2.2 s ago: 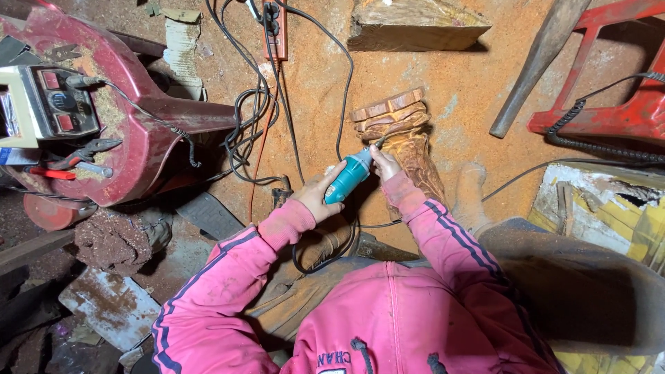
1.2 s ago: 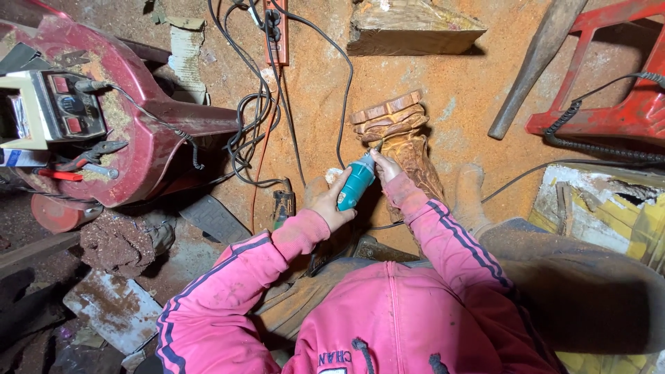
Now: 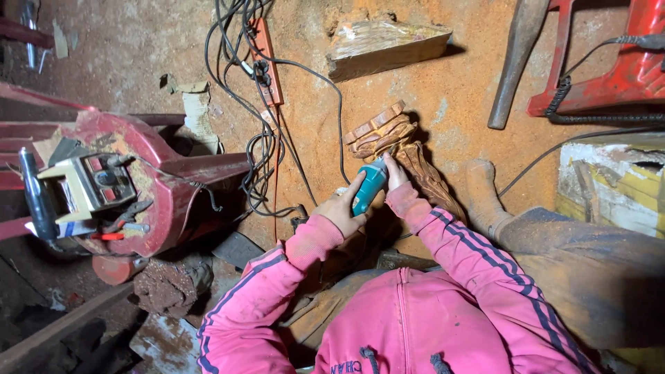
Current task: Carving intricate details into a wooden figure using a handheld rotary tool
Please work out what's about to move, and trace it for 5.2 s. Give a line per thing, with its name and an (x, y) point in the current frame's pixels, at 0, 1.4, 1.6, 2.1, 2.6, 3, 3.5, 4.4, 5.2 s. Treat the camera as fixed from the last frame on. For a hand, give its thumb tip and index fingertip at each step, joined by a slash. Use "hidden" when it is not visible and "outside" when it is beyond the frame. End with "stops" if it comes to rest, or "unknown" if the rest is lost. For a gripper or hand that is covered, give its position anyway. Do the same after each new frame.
teal rotary tool: (369, 188) (484, 192) (477, 192) (478, 194) (464, 180) (457, 186) (453, 185) (427, 195) (398, 195)
carved wooden figure: (409, 161) (401, 183) (401, 188) (405, 189) (405, 186) (402, 183) (413, 173) (394, 187) (373, 164)
left hand: (368, 217)/(363, 172) (423, 198)/(378, 190) (429, 197)/(381, 192) (424, 199)/(382, 194) (421, 198)/(379, 192) (421, 196)/(378, 190) (421, 195)/(401, 175) (394, 218)/(388, 201) (381, 230)/(381, 223)
right hand: (381, 148)/(389, 158) (501, 125)/(479, 141) (484, 127)/(466, 145) (483, 128)/(468, 149) (453, 132)/(442, 149) (444, 138)/(436, 151) (442, 134)/(441, 144) (422, 138)/(407, 165) (396, 129)/(377, 156)

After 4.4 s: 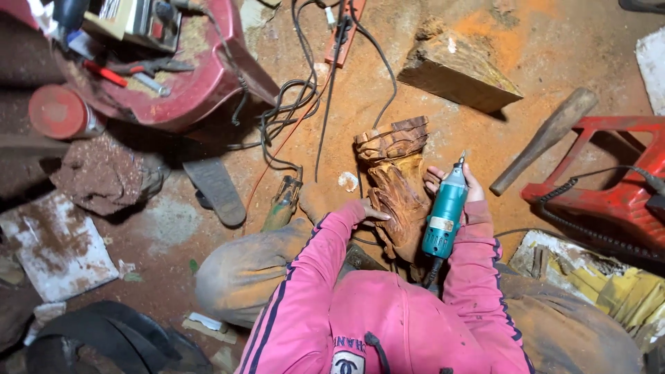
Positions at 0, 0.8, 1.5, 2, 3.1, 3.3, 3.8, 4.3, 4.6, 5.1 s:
teal rotary tool: (447, 213) (430, 201) (356, 186) (335, 182) (295, 186) (255, 175) (224, 197) (237, 184) (326, 151) (365, 156)
carved wooden figure: (400, 192) (405, 163) (404, 178) (404, 178) (404, 178) (404, 178) (399, 182) (415, 158) (425, 152) (451, 156)
left hand: (387, 219)/(382, 202) (379, 223)/(377, 218) (349, 157)/(360, 187) (334, 207)/(341, 162) (289, 219)/(289, 176) (262, 207)/(245, 160) (234, 228)/(212, 180) (252, 213)/(226, 156) (333, 181)/(320, 123) (379, 179)/(373, 132)
right hand: (470, 164)/(446, 179) (464, 144)/(436, 157) (405, 148)/(372, 149) (372, 154)/(360, 158) (326, 188)/(320, 184) (327, 207)/(328, 198) (371, 195)/(367, 195) (401, 179)/(396, 168) (397, 174)/(393, 161) (395, 128)/(378, 123)

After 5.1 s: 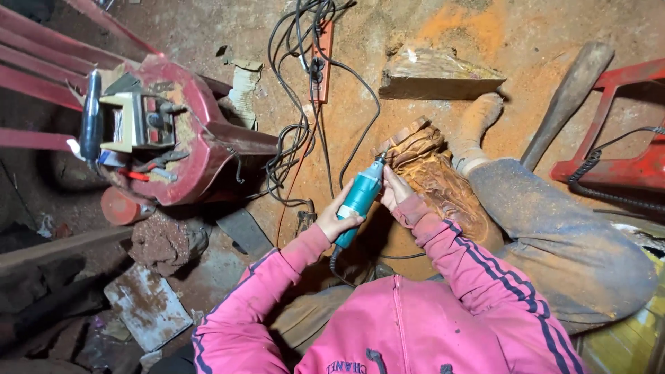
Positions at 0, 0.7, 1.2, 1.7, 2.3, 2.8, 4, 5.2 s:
teal rotary tool: (361, 198) (365, 183) (368, 186) (376, 185) (384, 181) (387, 178) (385, 170) (379, 166)
left hand: (371, 220)/(359, 177) (372, 206)/(374, 162) (376, 203)/(374, 161) (377, 211)/(378, 167) (388, 205)/(385, 162) (388, 198)/(388, 158) (378, 193)/(387, 153) (377, 189)/(385, 148)
right hand: (385, 165)/(371, 164) (399, 149)/(388, 151) (398, 150)/(389, 152) (406, 156)/(389, 155) (412, 152)/(400, 147) (417, 150)/(404, 151) (421, 151)/(408, 151) (414, 148)/(401, 147)

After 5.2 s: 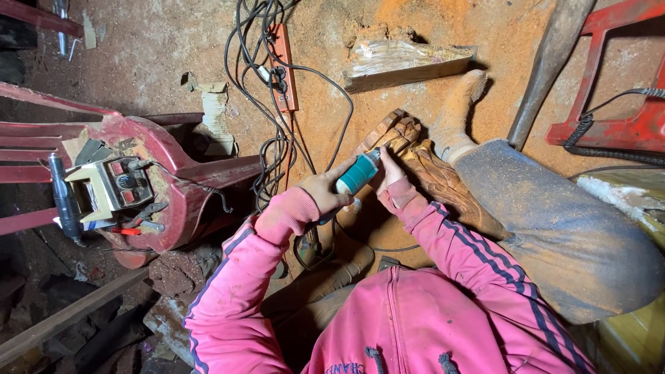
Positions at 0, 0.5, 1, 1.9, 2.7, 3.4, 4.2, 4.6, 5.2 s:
teal rotary tool: (356, 176) (351, 184) (338, 220) (286, 257) (281, 288) (306, 314) (368, 294) (345, 278) (338, 268)
carved wooden figure: (433, 173) (433, 173) (433, 173) (413, 179) (414, 202) (403, 219) (409, 216) stops
left hand: (356, 204)/(355, 160) (349, 211)/(350, 167) (350, 250)/(341, 200) (299, 277)/(268, 235) (295, 309)/(260, 263) (324, 335)/(291, 293) (387, 312)/(353, 277) (353, 305)/(330, 262) (338, 298)/(326, 254)
right hand: (388, 146)/(376, 147) (382, 152)/(373, 151) (363, 172)/(366, 189) (398, 194)/(426, 156) (399, 227)/(406, 200) (393, 252)/(395, 219) (338, 258)/(350, 264) (361, 228)/(358, 235) (361, 223)/(352, 232)

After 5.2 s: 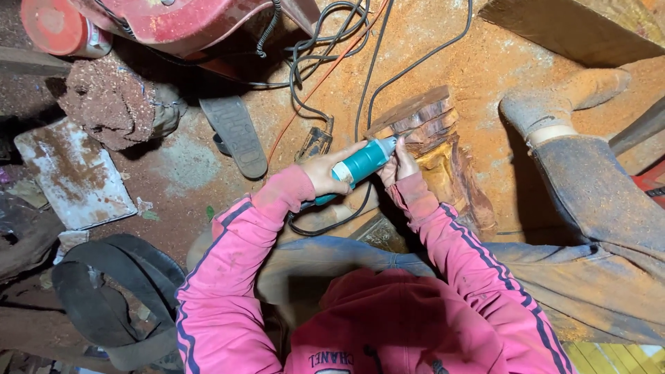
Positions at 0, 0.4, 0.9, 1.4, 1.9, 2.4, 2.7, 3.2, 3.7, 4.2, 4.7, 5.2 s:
teal rotary tool: (359, 166) (357, 169) (353, 173) (351, 175) (351, 177) (350, 180) (349, 181) (353, 188) (376, 193) (376, 197) (376, 204) (380, 206)
left hand: (355, 193)/(367, 143) (353, 195)/(364, 145) (349, 198)/(359, 149) (347, 200)/(357, 151) (349, 203)/(357, 154) (352, 205)/(355, 157) (349, 206)/(352, 160) (365, 213)/(358, 163) (389, 217)/(376, 169) (390, 220)/(371, 176) (391, 225)/(369, 182) (393, 221)/(369, 184)
right hand: (403, 139)/(385, 141) (401, 139)/(384, 145) (398, 141)/(380, 148) (394, 143)/(380, 151) (392, 145)/(378, 152) (390, 146)/(376, 153) (387, 146)/(373, 153) (384, 147)/(374, 159) (403, 146)/(399, 163) (399, 148)/(396, 163) (386, 152)/(384, 164) (382, 157)/(385, 166)

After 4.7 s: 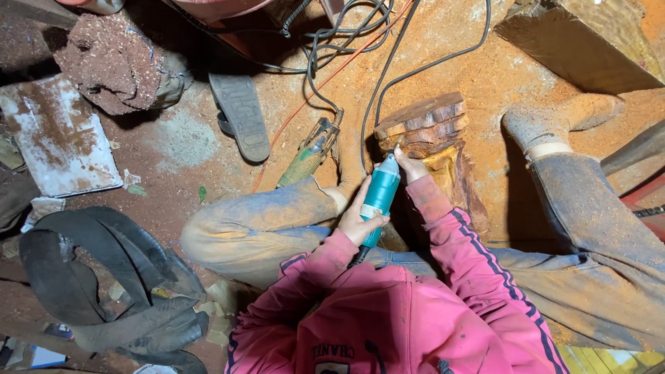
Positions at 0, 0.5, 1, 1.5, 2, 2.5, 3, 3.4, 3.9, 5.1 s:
teal rotary tool: (378, 197) (380, 200) (380, 202) (388, 191) (384, 195) (378, 206) (381, 201) (381, 204) (363, 190) (354, 187)
left hand: (396, 218)/(377, 174) (395, 215)/(373, 177) (395, 220)/(372, 182) (400, 213)/(388, 167) (399, 215)/(379, 172) (394, 224)/(375, 183) (395, 215)/(373, 176) (394, 220)/(372, 181) (377, 216)/(369, 168) (361, 208)/(360, 163)
right hand: (392, 148)/(386, 160) (387, 153)/(387, 163) (386, 154)/(389, 163) (410, 146)/(403, 160) (394, 150)/(393, 163) (389, 160)/(386, 172) (396, 147)/(380, 163) (384, 152)/(372, 169) (386, 145)/(376, 155) (386, 146)/(375, 154)

